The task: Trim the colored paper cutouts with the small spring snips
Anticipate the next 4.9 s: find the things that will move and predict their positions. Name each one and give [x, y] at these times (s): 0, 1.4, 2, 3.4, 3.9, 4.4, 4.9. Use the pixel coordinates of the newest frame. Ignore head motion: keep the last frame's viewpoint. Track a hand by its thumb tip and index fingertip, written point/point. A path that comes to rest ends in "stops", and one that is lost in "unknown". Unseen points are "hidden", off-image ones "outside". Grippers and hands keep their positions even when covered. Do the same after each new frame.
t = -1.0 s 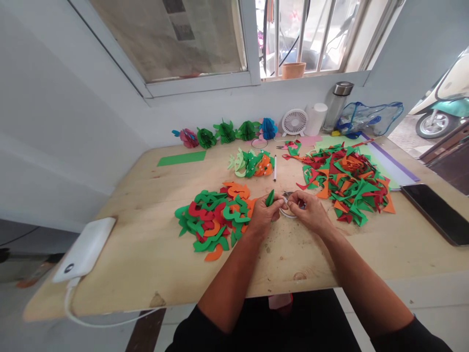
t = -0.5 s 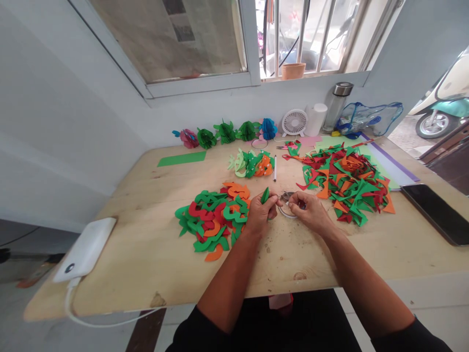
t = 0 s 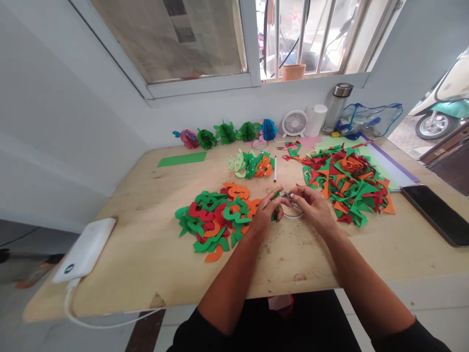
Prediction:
left hand: [282, 197]/[284, 186] [288, 206]/[274, 181] [290, 210]/[280, 181] [284, 206]/[276, 181] [282, 205]/[277, 182] [281, 203]/[277, 183] [282, 201]/[278, 185]
right hand: [293, 197]/[290, 197] [293, 195]/[287, 192] [295, 193]/[291, 190] [305, 186]/[300, 188] [303, 188]/[299, 188] [299, 191]/[293, 188] [296, 194]/[289, 188]

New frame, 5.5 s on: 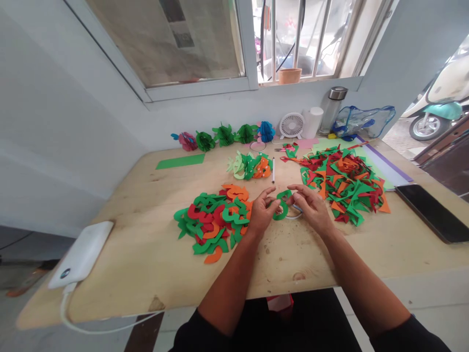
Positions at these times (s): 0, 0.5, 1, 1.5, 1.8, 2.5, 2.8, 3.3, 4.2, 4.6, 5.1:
green paper cutout: [283, 203] [280, 212] [278, 211] [285, 212] [274, 209] stops
right hand: [294, 195]/[287, 190] [292, 198]/[283, 191] [288, 200]/[282, 193] [289, 196]/[287, 194] [284, 200]/[282, 199] [287, 199]/[289, 202] [286, 200]/[290, 204] stops

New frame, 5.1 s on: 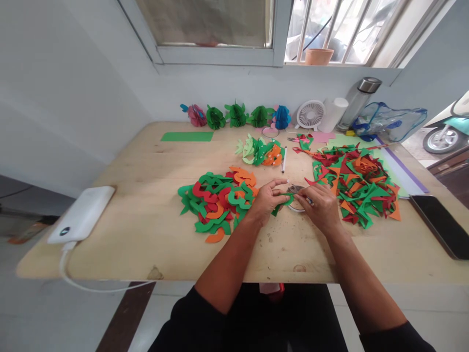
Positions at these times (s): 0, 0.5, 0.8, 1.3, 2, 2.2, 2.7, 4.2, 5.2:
left hand: [294, 198]/[289, 182] [291, 198]/[288, 181] [292, 199]/[289, 181] [292, 197]/[289, 181] [291, 193]/[285, 179] [292, 194]/[287, 180] [295, 195]/[292, 182] stops

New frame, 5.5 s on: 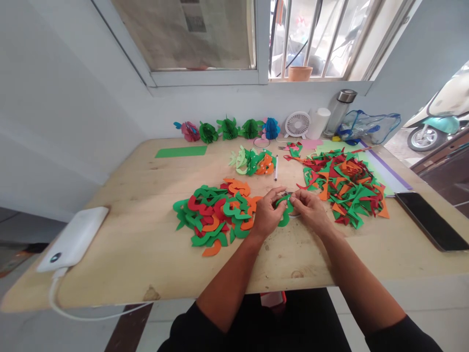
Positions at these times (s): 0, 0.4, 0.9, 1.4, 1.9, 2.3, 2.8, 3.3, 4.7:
green paper cutout: [285, 209] [284, 207] [286, 209] [286, 209] [286, 209] [286, 210] [287, 210] [280, 203] [291, 198]
left hand: [286, 203]/[287, 189] [290, 202]/[289, 191] [294, 205]/[295, 194] [293, 205]/[294, 194] [290, 206]/[293, 193] [291, 206]/[291, 189] [293, 208]/[295, 194] [284, 199]/[277, 182] [291, 205]/[289, 207]

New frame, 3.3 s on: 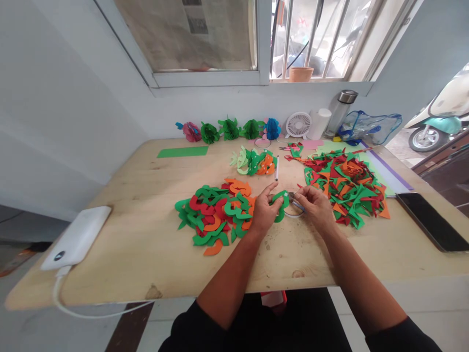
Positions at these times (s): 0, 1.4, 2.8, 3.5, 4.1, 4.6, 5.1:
green paper cutout: [281, 203] [291, 198] [288, 195] stops
left hand: [285, 199]/[278, 182] [292, 205]/[290, 207] [286, 203]/[285, 208] stops

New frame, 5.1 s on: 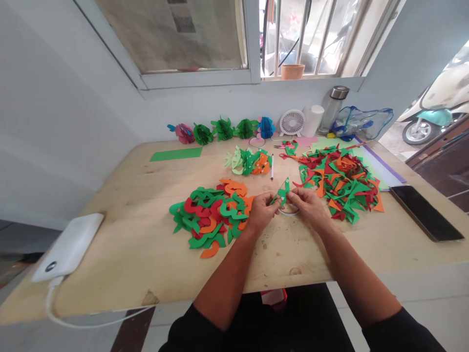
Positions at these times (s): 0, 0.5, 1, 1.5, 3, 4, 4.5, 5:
green paper cutout: [283, 193] [290, 190] [287, 194] [287, 196] [292, 201] [294, 199] [276, 184] hidden
left hand: [284, 199]/[281, 206] [286, 197]/[285, 198] [286, 198]/[284, 199] [285, 200]/[282, 205] [290, 208]/[287, 213] [287, 203]/[283, 208] [269, 190]/[267, 194] unknown
right hand: [287, 195]/[290, 203] [288, 197]/[295, 203] [285, 201]/[293, 207] [294, 192]/[292, 198] [298, 188]/[298, 197] [303, 187]/[303, 198] [310, 184]/[301, 193] [308, 184]/[302, 191]

